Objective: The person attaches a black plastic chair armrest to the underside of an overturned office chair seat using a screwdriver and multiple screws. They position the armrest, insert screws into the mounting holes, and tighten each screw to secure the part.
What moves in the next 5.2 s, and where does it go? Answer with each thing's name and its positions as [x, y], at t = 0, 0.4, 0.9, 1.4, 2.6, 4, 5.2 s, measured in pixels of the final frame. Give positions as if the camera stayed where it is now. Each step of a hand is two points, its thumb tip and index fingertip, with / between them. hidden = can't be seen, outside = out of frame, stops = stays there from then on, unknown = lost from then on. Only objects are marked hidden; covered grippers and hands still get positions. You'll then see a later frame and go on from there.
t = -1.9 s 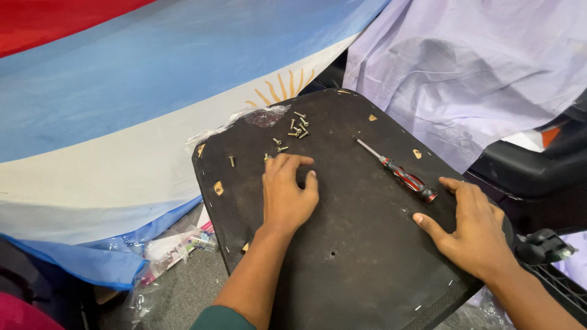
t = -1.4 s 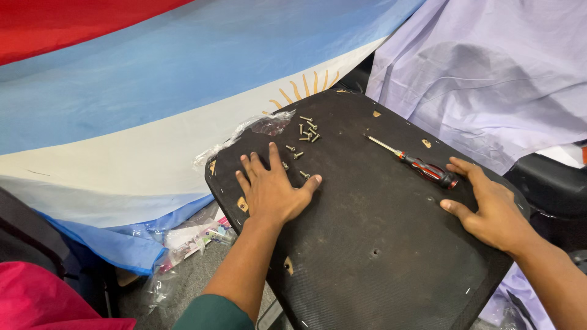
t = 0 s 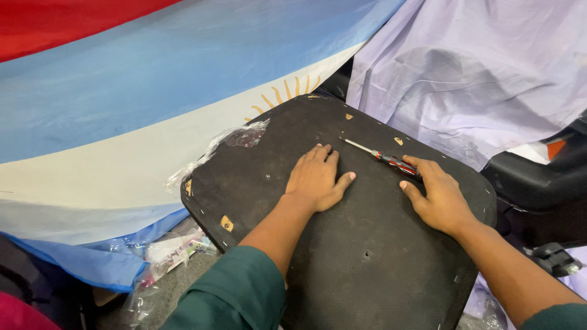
black office chair seat: [344, 211] [344, 211] [344, 211] [341, 208] [321, 212] [323, 213] [330, 211]
bunch of brass screws: hidden [340, 164] [323, 171] [323, 171] [323, 171] [323, 171] [308, 161]
left hand: [351, 175]/[333, 152] [356, 170]/[340, 139] [283, 167]/[282, 148] [287, 183]/[282, 163] [211, 200]/[169, 216] [308, 243]/[271, 181] [363, 195]/[348, 151]
right hand: [402, 185]/[407, 158] [404, 186]/[414, 151] [404, 211]/[446, 177] [408, 196]/[436, 174] [412, 191]/[449, 193] [370, 212]/[389, 176] [379, 214]/[388, 183]

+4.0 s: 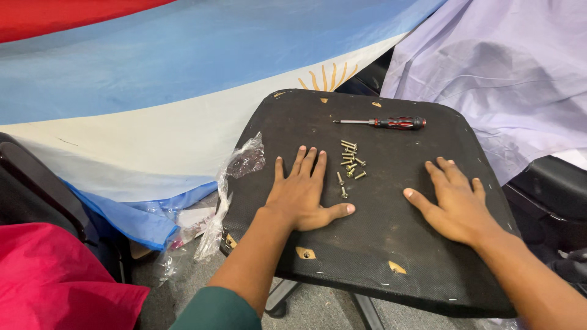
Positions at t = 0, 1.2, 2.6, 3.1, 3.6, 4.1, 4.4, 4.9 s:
black office chair seat: [367, 188] [534, 125] stops
bunch of brass screws: [350, 165] [368, 135] hidden hidden hidden hidden hidden hidden
left hand: [351, 212]/[319, 154] [409, 175]/[398, 133] outside outside outside outside outside outside
right hand: [410, 195]/[432, 164] [422, 195]/[433, 168] outside outside unknown

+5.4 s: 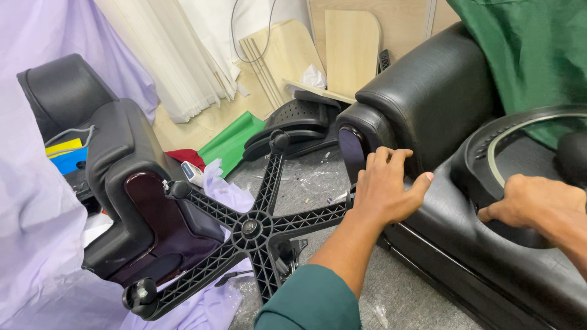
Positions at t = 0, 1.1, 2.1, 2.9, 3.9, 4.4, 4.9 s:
black plastic loop armrest: [525, 170] [354, 148] [24, 306] outside outside outside outside
left hand: [430, 178]/[409, 152] [350, 160]/[294, 140] [12, 321]/outside outside outside outside outside
right hand: [484, 217]/[520, 210] [371, 229]/[401, 203] [238, 316]/[225, 284] [138, 294]/[132, 262] outside outside outside

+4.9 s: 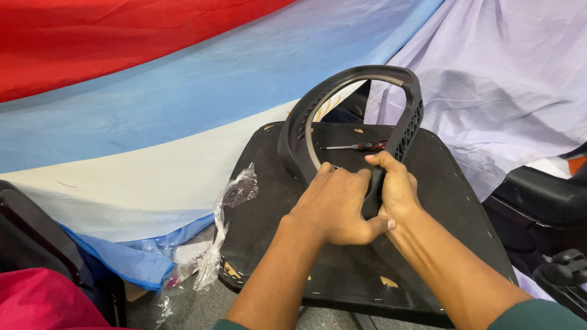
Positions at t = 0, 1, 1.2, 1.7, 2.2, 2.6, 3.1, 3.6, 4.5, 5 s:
black office chair seat: [358, 215] [367, 205] [370, 206] [374, 208] [358, 203] [363, 212] [357, 214] [351, 215] [355, 209] [355, 209]
black plastic loop armrest: [353, 138] [267, 115] [268, 116] [258, 108] [233, 109] [232, 119] [240, 138] [232, 160] [250, 221] [250, 223]
left hand: [392, 225]/[359, 198] [312, 178]/[297, 167] [307, 178]/[293, 166] [299, 167]/[283, 157] [279, 162]/[261, 147] [280, 169]/[263, 160] [281, 184]/[264, 174] [249, 199]/[239, 193] [251, 273]/[224, 252] [252, 255]/[227, 247]
right hand: [372, 154]/[374, 161] [341, 240]/[342, 208] [349, 244]/[346, 213] [387, 241]/[378, 214] [408, 212]/[403, 180] [418, 196]/[420, 175] [367, 211]/[395, 189] [370, 220]/[392, 186] [367, 214]/[387, 181] [365, 214]/[387, 181]

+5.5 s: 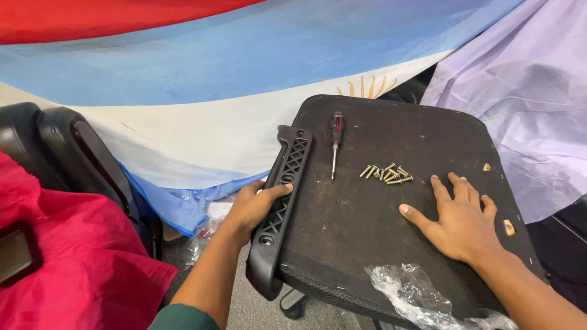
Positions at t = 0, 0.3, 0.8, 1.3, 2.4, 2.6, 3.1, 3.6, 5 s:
black office chair seat: [399, 202] [402, 203] [406, 199] [411, 186] [407, 166] stops
black plastic loop armrest: [283, 197] [287, 213] [295, 219] [311, 214] [326, 195] [326, 195] [327, 199] [323, 215] [327, 210]
left hand: [287, 189]/[278, 192] [292, 199]/[291, 209] [302, 206]/[296, 202] [316, 201]/[305, 198] [333, 179]/[319, 181] [333, 179]/[314, 185] [336, 186]/[311, 185] [333, 200]/[311, 194] [336, 195]/[303, 191]
right hand: [405, 212]/[438, 180] [413, 210]/[439, 174] [423, 205]/[440, 168] [429, 191]/[443, 169] [420, 197]/[434, 172] [419, 201]/[431, 174] [420, 206]/[433, 177] [419, 215]/[431, 184] [394, 178]/[393, 155]

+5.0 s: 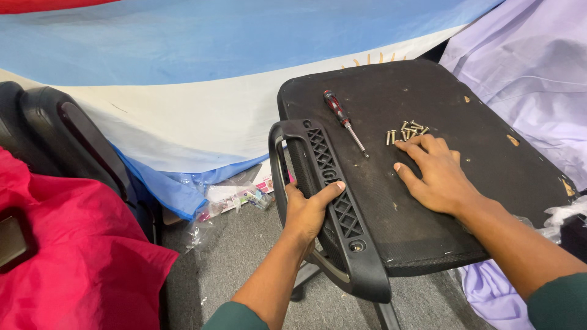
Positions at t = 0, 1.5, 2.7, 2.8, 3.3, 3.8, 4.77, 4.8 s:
black office chair seat: [413, 158] [413, 158] [413, 157] [412, 157] [395, 161] [384, 159] [373, 162] [373, 162]
black plastic loop armrest: [328, 202] [331, 198] [334, 203] [338, 205] [361, 225] [373, 226] [387, 235] [387, 235]
single brass screw: hidden [345, 163] [341, 169] [347, 171] [361, 182] [372, 192] [396, 191] [396, 191]
left hand: [339, 186]/[303, 181] [342, 183]/[305, 149] [350, 186]/[324, 153] [352, 188]/[325, 156] [325, 188]/[297, 165] [306, 186]/[284, 161] [329, 215]/[302, 179] [330, 216]/[302, 180]
right hand: [399, 170]/[399, 145] [352, 163]/[345, 161] [350, 165]/[343, 169] [355, 163]/[348, 169] [366, 168]/[364, 183] [372, 175]/[378, 191] [391, 178]/[406, 189] [392, 178]/[406, 189]

